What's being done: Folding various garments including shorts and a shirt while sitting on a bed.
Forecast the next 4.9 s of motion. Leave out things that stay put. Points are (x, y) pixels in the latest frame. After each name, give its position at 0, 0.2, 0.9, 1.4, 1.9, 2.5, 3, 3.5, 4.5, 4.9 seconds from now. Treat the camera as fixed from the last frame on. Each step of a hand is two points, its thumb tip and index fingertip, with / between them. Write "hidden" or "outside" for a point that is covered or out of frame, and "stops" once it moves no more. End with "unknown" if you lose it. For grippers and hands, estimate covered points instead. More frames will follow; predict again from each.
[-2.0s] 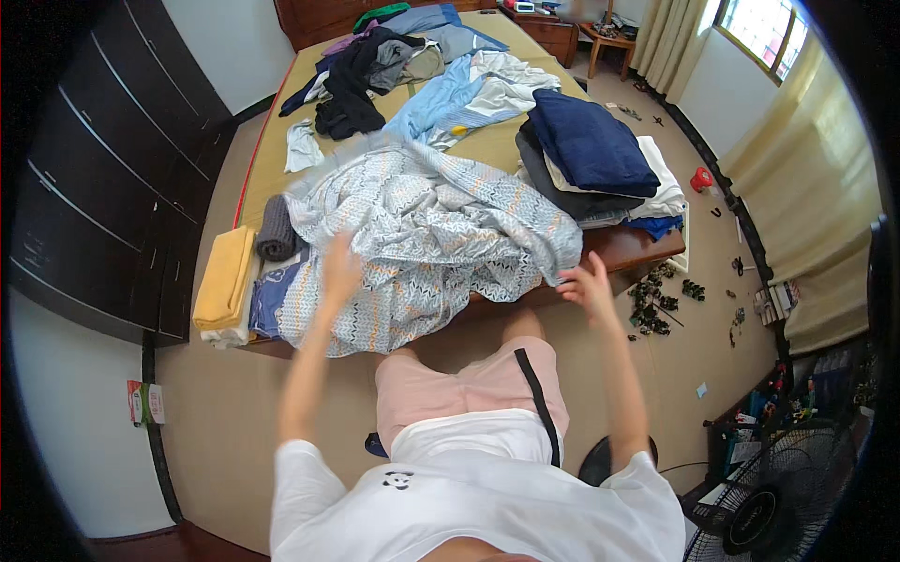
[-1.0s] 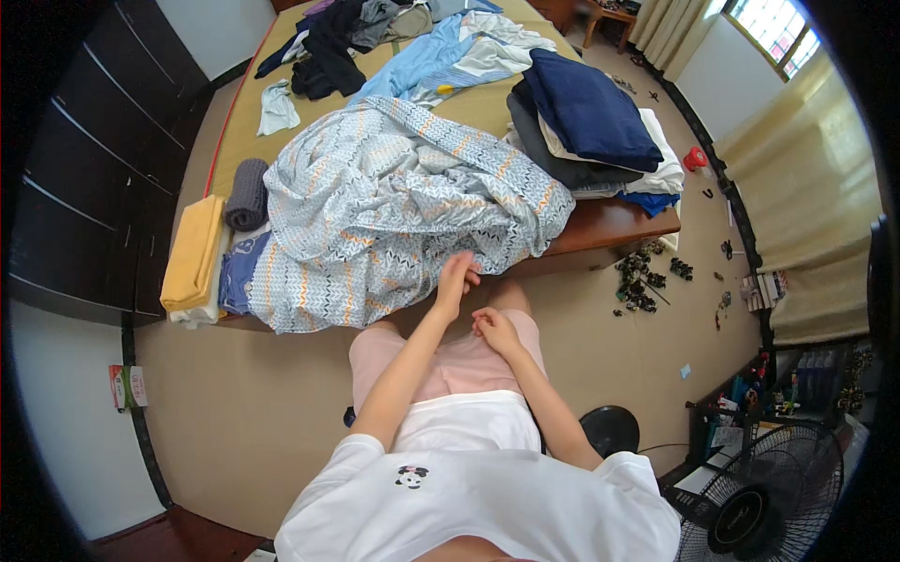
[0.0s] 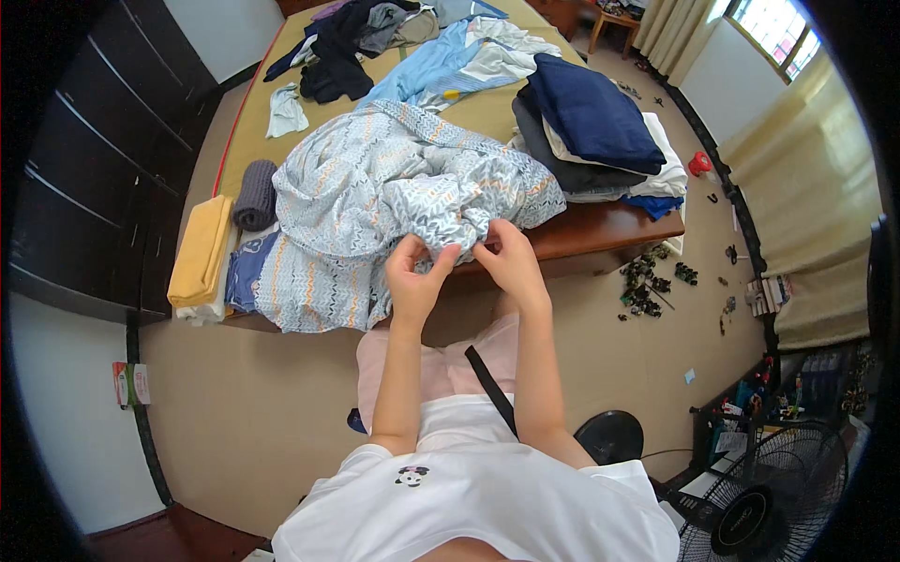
chevron patterned bed sheet: (399, 202) (399, 203) (417, 221) (415, 222) (411, 216) (409, 212) (411, 213) (410, 212) (412, 213) (407, 222)
left hand: (453, 249)/(445, 244) (371, 237)/(359, 223) (355, 263)/(301, 218) (397, 287)/(332, 219) (392, 275)/(348, 219) (385, 263)/(345, 224) (330, 273)/(308, 249) (335, 283)/(331, 274) (341, 283)/(322, 250) (449, 294)/(440, 281)
right hand: (476, 244)/(487, 234) (520, 235)/(516, 230) (502, 254)/(513, 225) (408, 307)/(421, 288) (446, 269)/(447, 278) (482, 247)/(480, 254) (440, 332)/(429, 318) (395, 322)/(390, 288) (383, 319)/(387, 300) (545, 244)/(532, 244)

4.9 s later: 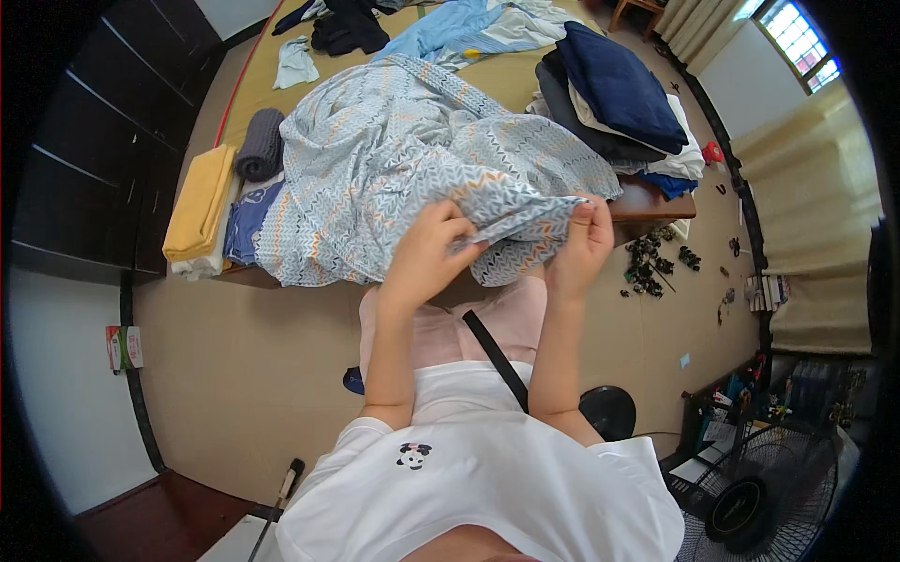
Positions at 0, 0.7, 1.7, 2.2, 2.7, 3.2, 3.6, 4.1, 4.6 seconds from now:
chevron patterned bed sheet: (427, 171) (435, 127) (404, 143) (404, 146) (409, 149) (407, 151) (401, 155) (412, 146) (430, 165)
left hand: (471, 246)/(462, 232) (252, 73)/(260, 46) (443, 229)/(434, 219) (452, 285)/(448, 258) (455, 286)/(448, 258) (490, 287)/(490, 270) (498, 314)/(503, 293) (437, 243)/(431, 220) (326, 261)/(321, 244)
right hand: (579, 202)/(563, 202) (597, 48)/(585, 49) (476, 279)/(471, 273) (567, 442)/(580, 446) (596, 506)/(601, 498) (407, 272)/(402, 240) (442, 253)/(438, 241) (497, 240)/(479, 231) (649, 226)/(657, 215)

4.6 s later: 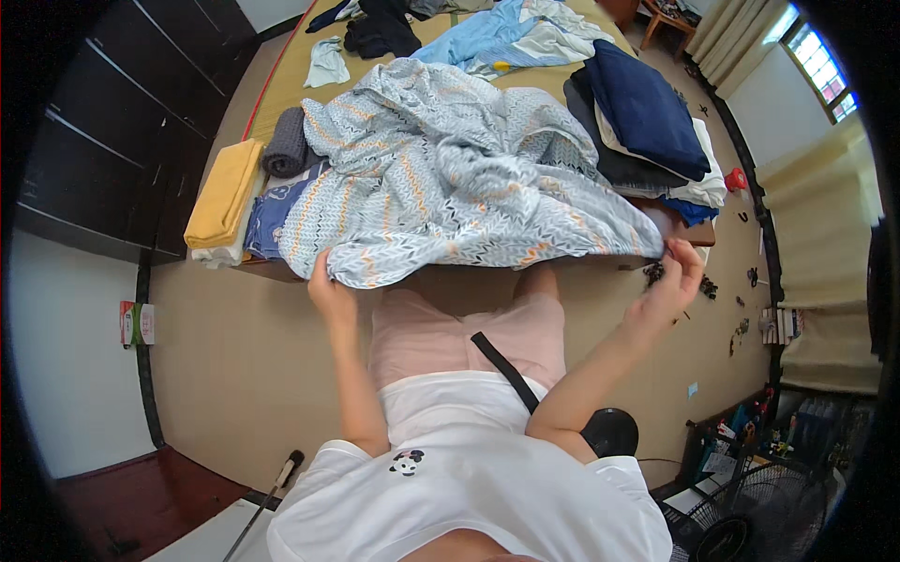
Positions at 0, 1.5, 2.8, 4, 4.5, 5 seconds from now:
chevron patterned bed sheet: (450, 180) (446, 216) (456, 183) (455, 187) (341, 150) (369, 152)
left hand: (344, 264)/(339, 248) (195, 253)/(212, 238) (527, 408)/(511, 395) (420, 219)/(423, 210) (79, 119)/(89, 107) (125, 225)/(136, 215)
right hand: (663, 255)/(672, 245) (667, 292)/(666, 278) (450, 275)/(472, 236) (459, 262)/(474, 214) outside (541, 97)/(544, 69)

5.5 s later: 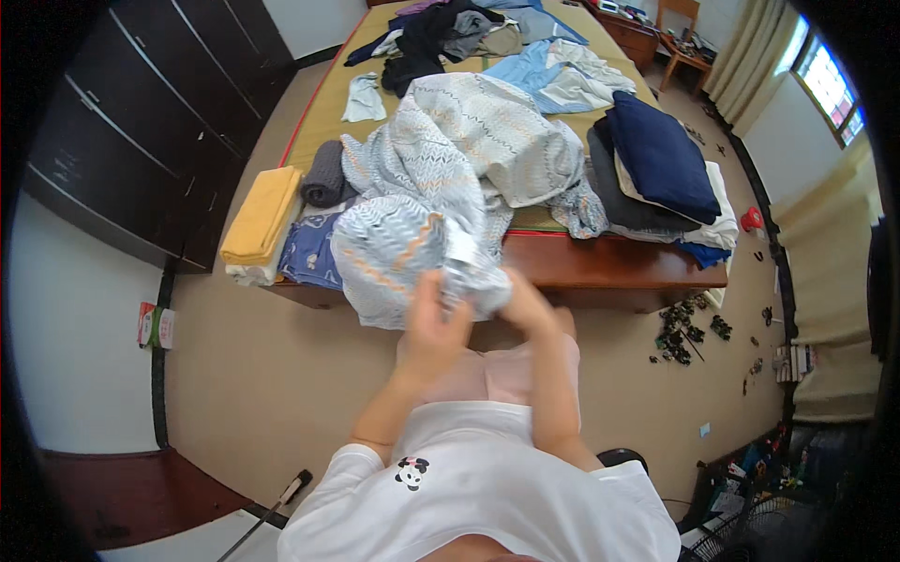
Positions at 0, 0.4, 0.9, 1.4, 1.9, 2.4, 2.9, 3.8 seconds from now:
chevron patterned bed sheet: (442, 185) (475, 211) (496, 233) (485, 233) (475, 193) (472, 211) (478, 211) (481, 219)
left hand: (463, 293)/(451, 274) (359, 259)/(355, 247) (469, 225)/(446, 220) (398, 234)/(406, 234) (494, 304)/(500, 297) (491, 403)/(490, 400) (490, 400)/(487, 395) (464, 245)/(452, 264)
right hand: (482, 303)/(473, 285) (726, 382)/(741, 376) (751, 422)/(755, 401) (714, 480)/(717, 482) (537, 276)/(520, 283) (493, 271)/(500, 267) (496, 267)/(497, 267) (510, 421)/(508, 412)

